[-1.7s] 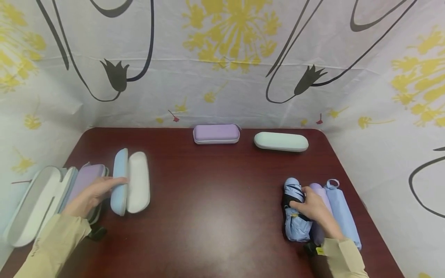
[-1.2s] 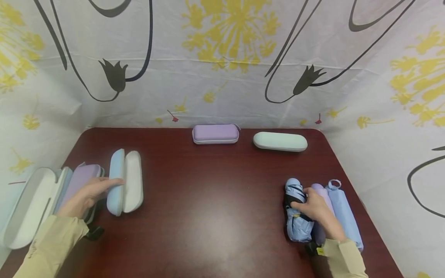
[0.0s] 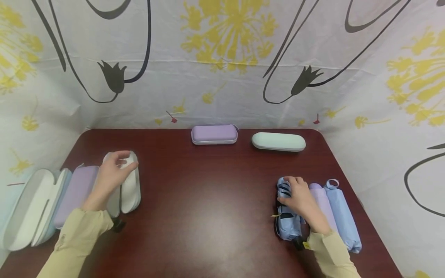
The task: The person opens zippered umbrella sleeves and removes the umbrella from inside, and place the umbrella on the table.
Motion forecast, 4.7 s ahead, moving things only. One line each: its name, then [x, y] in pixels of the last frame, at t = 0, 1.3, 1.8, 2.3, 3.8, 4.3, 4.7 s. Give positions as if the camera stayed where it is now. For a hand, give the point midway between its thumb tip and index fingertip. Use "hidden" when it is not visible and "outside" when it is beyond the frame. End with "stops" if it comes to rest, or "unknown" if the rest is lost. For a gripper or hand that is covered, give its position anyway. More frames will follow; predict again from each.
purple zippered umbrella case: [214, 134] [214, 134] [214, 135] [214, 135] [211, 147] [210, 156] [208, 163]
left hand: [137, 157] [193, 134] [198, 134] [198, 135] [194, 147] [191, 156] [189, 164]
right hand: [286, 187] [239, 138] [236, 133] [236, 135] [235, 147] [235, 155] [234, 163]

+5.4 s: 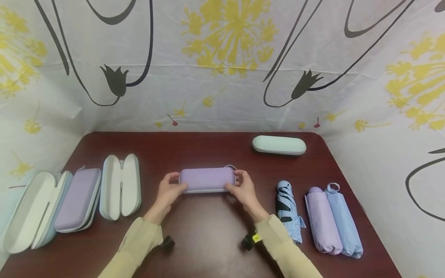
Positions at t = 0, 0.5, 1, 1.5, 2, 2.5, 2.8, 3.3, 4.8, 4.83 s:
purple zippered umbrella case: [207, 180] [206, 186] stops
left hand: [187, 180] [186, 188] [193, 182] [200, 187] [200, 187] [201, 187] [200, 188] [200, 188] [197, 188] [197, 188]

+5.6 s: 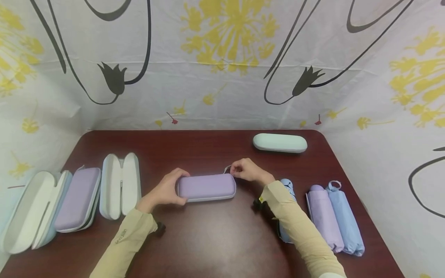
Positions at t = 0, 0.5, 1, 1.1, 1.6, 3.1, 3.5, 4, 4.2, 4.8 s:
left hand: [192, 188] [192, 189] [193, 189] [193, 189] [193, 189] [195, 195] [198, 197] [202, 198] [203, 198] [200, 183]
right hand: [236, 175] [242, 180] [245, 190] [245, 192] [244, 194] [231, 196] [228, 197] [223, 200] [223, 200] [226, 200]

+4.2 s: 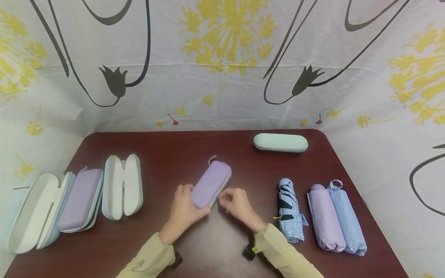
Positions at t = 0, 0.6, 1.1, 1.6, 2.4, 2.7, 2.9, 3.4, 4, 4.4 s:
left hand: [204, 198] [201, 183] [218, 166] [218, 176] [210, 177] [210, 177] [209, 177] [205, 177] [203, 177] [201, 178]
right hand: [224, 200] [227, 200] [227, 200] [228, 200] [230, 200] [231, 201] [232, 201] [235, 201] [242, 203] [242, 202]

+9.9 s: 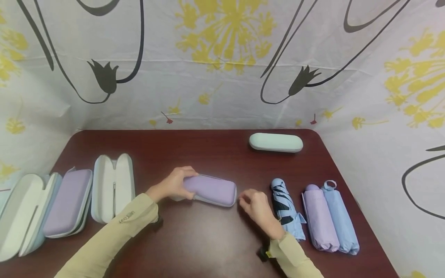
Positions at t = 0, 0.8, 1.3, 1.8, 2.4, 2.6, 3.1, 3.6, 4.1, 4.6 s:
left hand: [201, 186] [201, 185] [202, 186] [193, 184] stops
right hand: [244, 199] [242, 204] [238, 207] [239, 206] [236, 207] [232, 207] [223, 206] [210, 206] [205, 205] [219, 191]

